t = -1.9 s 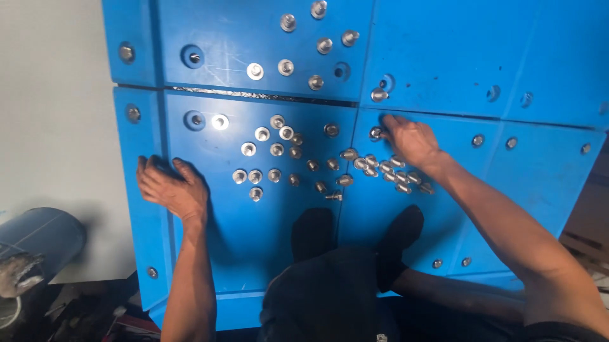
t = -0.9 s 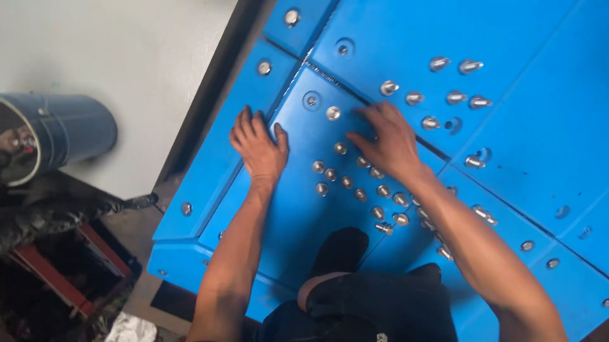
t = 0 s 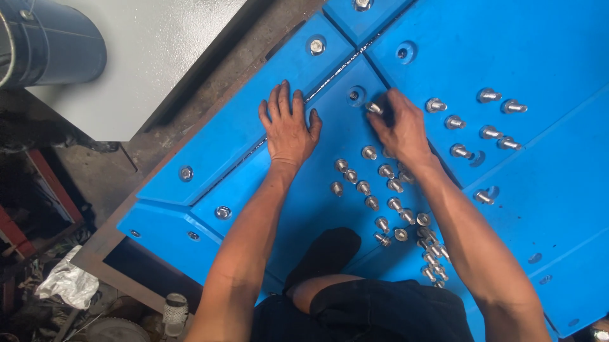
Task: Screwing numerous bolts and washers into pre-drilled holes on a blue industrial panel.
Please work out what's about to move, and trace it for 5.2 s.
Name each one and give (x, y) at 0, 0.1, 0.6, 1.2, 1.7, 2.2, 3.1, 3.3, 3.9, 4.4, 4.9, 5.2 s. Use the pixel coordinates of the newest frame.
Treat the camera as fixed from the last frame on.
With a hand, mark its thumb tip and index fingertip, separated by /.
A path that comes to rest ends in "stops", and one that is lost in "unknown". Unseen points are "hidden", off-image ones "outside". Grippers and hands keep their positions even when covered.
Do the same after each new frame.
steel bolt with washer: (374, 108) (374, 106) (387, 104) (444, 178) (445, 202) (418, 202) stops
left hand: (315, 114)/(297, 94) (315, 113)/(297, 94) (317, 114)/(301, 93) (314, 110)/(299, 92) (308, 112)/(293, 90) (273, 144)/(256, 130) (222, 221)/(212, 231) (220, 221)/(213, 234) (221, 224)/(213, 233) (220, 221)/(213, 232) (216, 221)/(208, 230) (216, 220)/(207, 229)
right hand: (370, 115)/(380, 105) (372, 113)/(378, 100) (391, 113)/(393, 97) (460, 187)/(460, 173) (466, 206)/(462, 195) (430, 208)/(430, 198) (352, 87)/(350, 61) (353, 88)/(348, 64) (354, 89)/(343, 68) (355, 91)/(349, 66) (354, 71)/(349, 59) (362, 84)/(346, 65)

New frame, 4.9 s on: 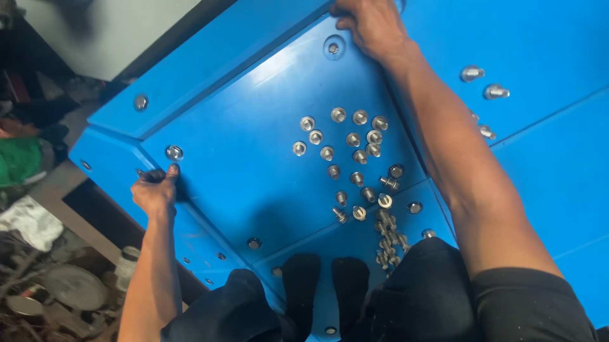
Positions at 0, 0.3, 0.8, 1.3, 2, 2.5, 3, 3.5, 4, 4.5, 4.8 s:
left hand: (176, 168)/(165, 176) (175, 167)/(165, 175) (176, 169)/(162, 176) (178, 169)/(160, 175) outside (389, 24)/(410, 3) (386, 23)/(406, 6) (391, 21)/(405, 11) (391, 14)/(413, 6) (402, 8)/outside (394, 30)/(418, 6)
right hand: (341, 23)/(338, 8) (347, 39)/(332, 11) (349, 28)/(331, 6) (351, 29)/(335, 6) (458, 52)/(482, 30) (467, 166)/(473, 162) (451, 151)/(453, 145) (450, 153)/(456, 145) (446, 148)/(467, 134) (462, 150)/(468, 138) (456, 147)/(463, 138)

